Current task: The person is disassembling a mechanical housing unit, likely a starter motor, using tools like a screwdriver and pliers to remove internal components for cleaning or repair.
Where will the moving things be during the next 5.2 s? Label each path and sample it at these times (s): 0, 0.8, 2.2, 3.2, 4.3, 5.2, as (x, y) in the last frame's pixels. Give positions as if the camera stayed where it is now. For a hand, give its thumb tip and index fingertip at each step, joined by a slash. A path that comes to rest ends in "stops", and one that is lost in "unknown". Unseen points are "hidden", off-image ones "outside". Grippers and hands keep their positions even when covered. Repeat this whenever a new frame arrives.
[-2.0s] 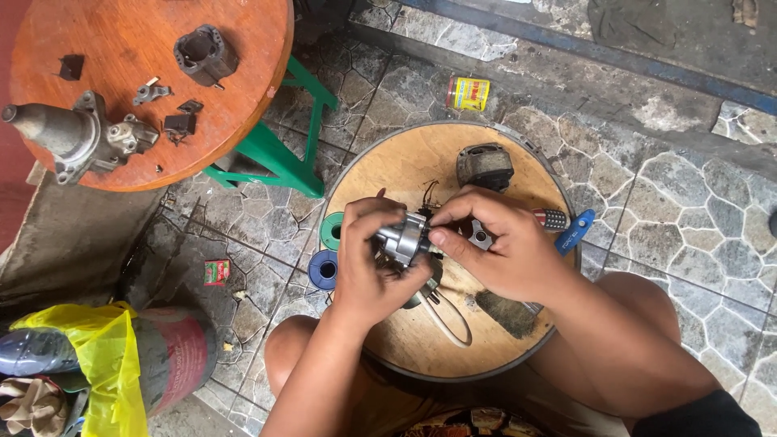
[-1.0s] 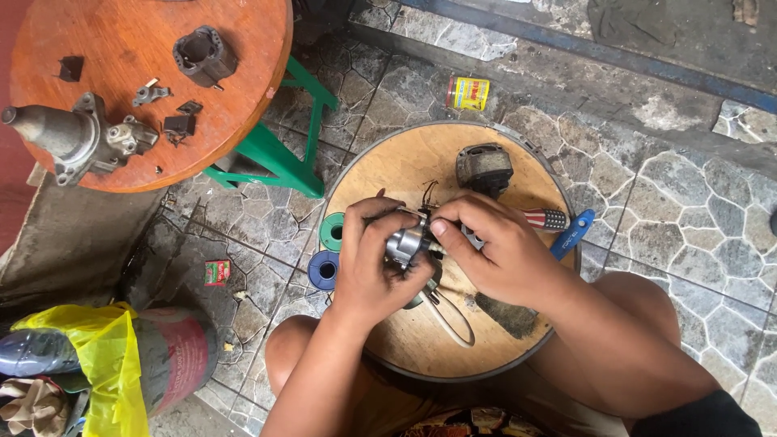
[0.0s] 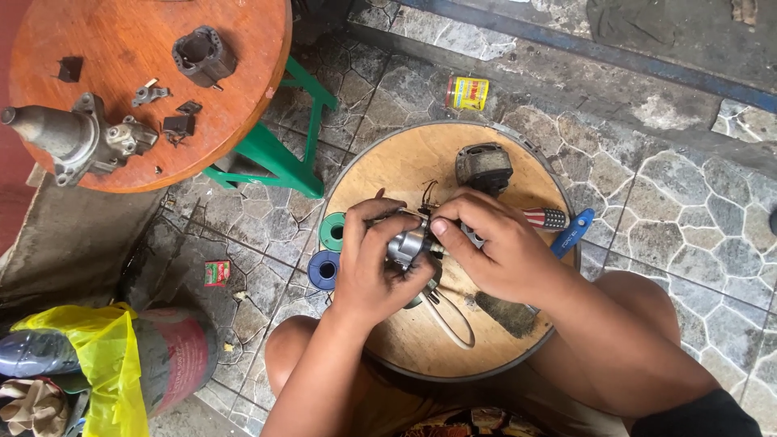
small silver gearbox with black cover: (409, 243) (401, 239) (340, 222) (343, 227) (346, 226) (357, 228)
screwdriver with flag-pattern handle: (528, 218) (528, 218) (461, 223) (465, 232) (455, 224) (463, 227)
left hand: (414, 244)/(412, 221) (412, 243)/(404, 213) (364, 212)/(342, 195) (358, 224)/(346, 198) (358, 221)/(345, 195) (371, 224)/(359, 197)
right hand: (441, 220)/(436, 229) (454, 211)/(443, 221) (473, 238)/(451, 211) (473, 246)/(453, 220) (454, 238)/(444, 209) (455, 246)/(453, 218)

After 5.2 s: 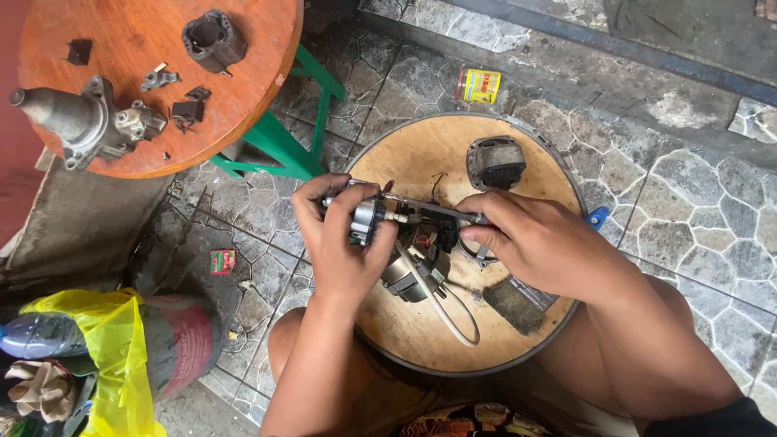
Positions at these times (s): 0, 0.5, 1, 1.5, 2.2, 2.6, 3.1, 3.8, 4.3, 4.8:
small silver gearbox with black cover: (368, 218) (378, 223) (382, 224) (388, 225) (393, 225) (400, 226) (407, 221) (408, 228) (365, 212) (374, 192)
screwdriver with flag-pattern handle: (478, 220) (471, 217) (468, 218) (465, 218) (454, 216) (454, 218) (459, 216) (459, 220) (494, 215) (514, 206)
left hand: (382, 216)/(371, 188) (385, 220)/(382, 194) (392, 220)/(387, 196) (395, 221)/(393, 197) (399, 221)/(398, 198) (406, 224)/(406, 203) (412, 227)/(414, 199) (416, 230)/(418, 207) (396, 208)/(368, 181) (351, 202)/(354, 162)
right hand: (466, 239)/(466, 212) (462, 221)/(470, 222) (463, 224)/(466, 220) (462, 224)/(463, 219) (453, 222)/(450, 219) (457, 223)/(448, 220) (460, 220)/(457, 217) (457, 220)/(449, 226) (466, 203)/(455, 200) (497, 157)/(490, 153)

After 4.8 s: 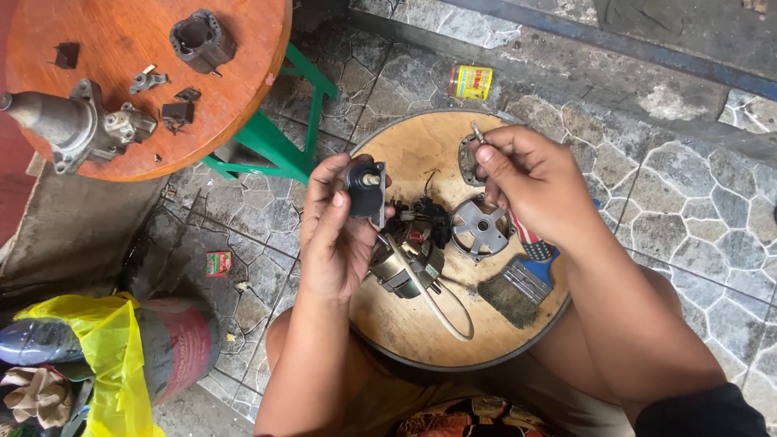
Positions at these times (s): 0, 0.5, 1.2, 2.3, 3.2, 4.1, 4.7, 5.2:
small silver gearbox with black cover: (365, 189) (360, 196) (371, 199) (404, 230) (442, 194) (446, 167) stops
screwdriver with flag-pattern handle: (505, 200) (493, 177) (483, 194) (517, 203) (493, 203) (535, 198) (472, 211) (503, 210)
left hand: (342, 199)/(345, 159) (314, 188)/(352, 162) (331, 191)/(364, 168) (346, 212)/(400, 184) (391, 210)/(387, 160) (391, 203)/(387, 186) (394, 199)/(390, 187) (387, 205)/(387, 193)
right hand: (488, 152)/(480, 148) (452, 163)/(448, 154) (448, 187)/(437, 162) (422, 243)/(412, 198) (453, 218)/(451, 168) (450, 183)/(460, 151) (463, 178)/(470, 168) (545, 304)/(568, 317)

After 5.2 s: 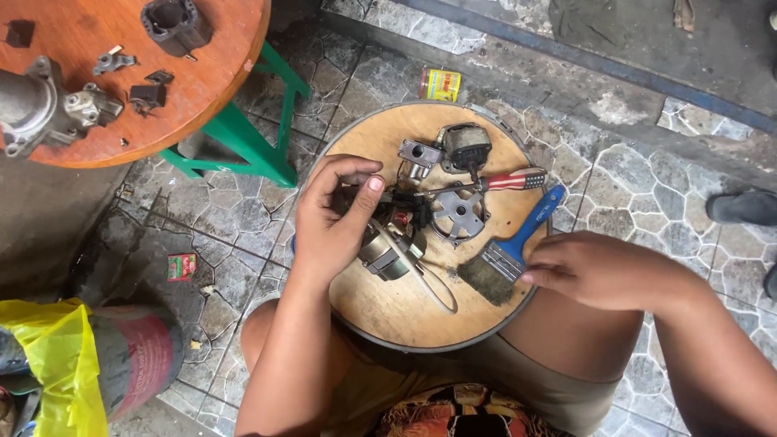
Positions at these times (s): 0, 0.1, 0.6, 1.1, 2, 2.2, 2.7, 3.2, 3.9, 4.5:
screwdriver with flag-pattern handle: (484, 183) (484, 183) (495, 196) (491, 192) (501, 380) (491, 376) (488, 362) (479, 358) (479, 363) (479, 378)
left hand: (377, 180)/(377, 169) (375, 182)/(375, 171) (368, 214)/(362, 196) (357, 314)/(353, 300) (460, 387)/(454, 329) (455, 375)/(453, 335) (445, 364)/(439, 350) (440, 359)/(433, 346) (441, 362)/(434, 347) (442, 370)/(436, 357)
right hand: (522, 279)/(543, 290) (543, 285)/(552, 286) (504, 216)/(490, 189) (492, 192)/(488, 178) (477, 386)/(475, 349) (469, 380)/(472, 351) (473, 378)/(469, 341) (467, 375)/(463, 341) (461, 379)/(460, 345) (457, 391)/(458, 358)

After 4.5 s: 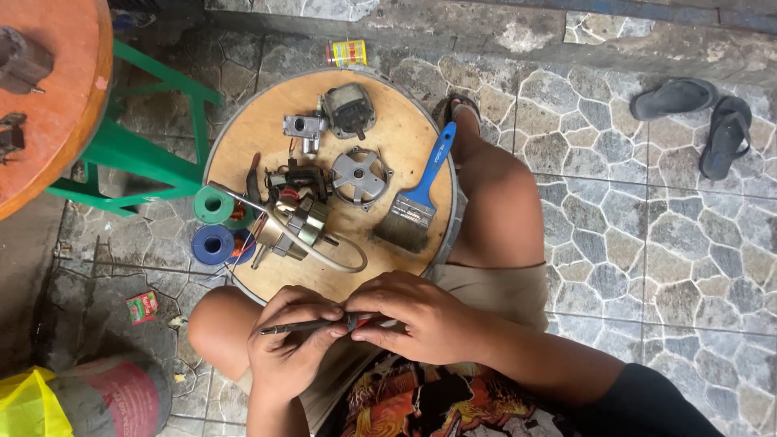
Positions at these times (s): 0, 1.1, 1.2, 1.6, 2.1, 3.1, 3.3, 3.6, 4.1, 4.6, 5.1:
screwdriver with flag-pattern handle: (350, 322) (347, 240) (351, 241) (374, 238) (323, 187) (336, 161) (349, 165) (325, 126) (318, 134) (320, 136) (330, 152)
motor with long shaft and white cable: (293, 227) (288, 234) (291, 233) (293, 235) (269, 231) (265, 225) (264, 219) (257, 216) (209, 210) stops
thin dark rusty metal blade: (253, 178) (253, 178) (253, 178) (253, 178) (253, 178) (253, 178) (253, 178) (253, 178) (253, 178) (253, 178) (245, 154)
left hand: (341, 327)/(336, 316) (307, 262)/(250, 232) (318, 256)/(255, 218) (316, 253)/(261, 204) (302, 280)/(253, 215) (249, 225)/(194, 189) (257, 218)/(209, 183) (246, 221)/(178, 187) (251, 243)/(213, 217) (248, 204)/(226, 183) (256, 146)/(262, 160)
right hand: (353, 341)/(346, 310) (384, 247)/(372, 234) (387, 250)/(375, 235) (415, 251)/(405, 235) (377, 221)/(372, 183) (387, 211)/(376, 173) (383, 207)/(381, 178) (374, 167)/(369, 138) (371, 159)/(361, 140) (377, 165)/(360, 136) (375, 189)/(366, 162)

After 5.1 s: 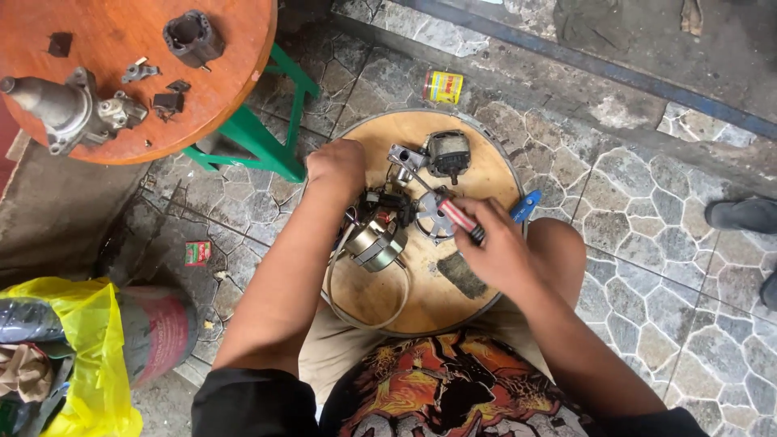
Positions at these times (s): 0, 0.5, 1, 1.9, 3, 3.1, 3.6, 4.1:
screwdriver with flag-pattern handle: (444, 205) (413, 230) (409, 243) stops
round silver motor end cover: (436, 215) (436, 215) (438, 213) (393, 241) (385, 279) (388, 283) (375, 252) (366, 229)
thin dark rusty metal blade: (355, 170) (364, 147) (356, 246) hidden hidden hidden (447, 240) (463, 252)
left hand: (349, 153)/(349, 165) (366, 145)/(365, 140) (340, 228)/(323, 209) (388, 248)/(386, 240) (373, 295)/(367, 257) (373, 300)/(371, 259) (352, 266)/(362, 240) (360, 247)/(346, 220)
right hand: (453, 231)/(454, 206) (420, 257)/(417, 238) (438, 243)/(440, 201) (444, 275)/(434, 219) (426, 234)/(400, 236) (421, 247)/(396, 243) (443, 227)/(427, 209) (464, 241)/(449, 230)

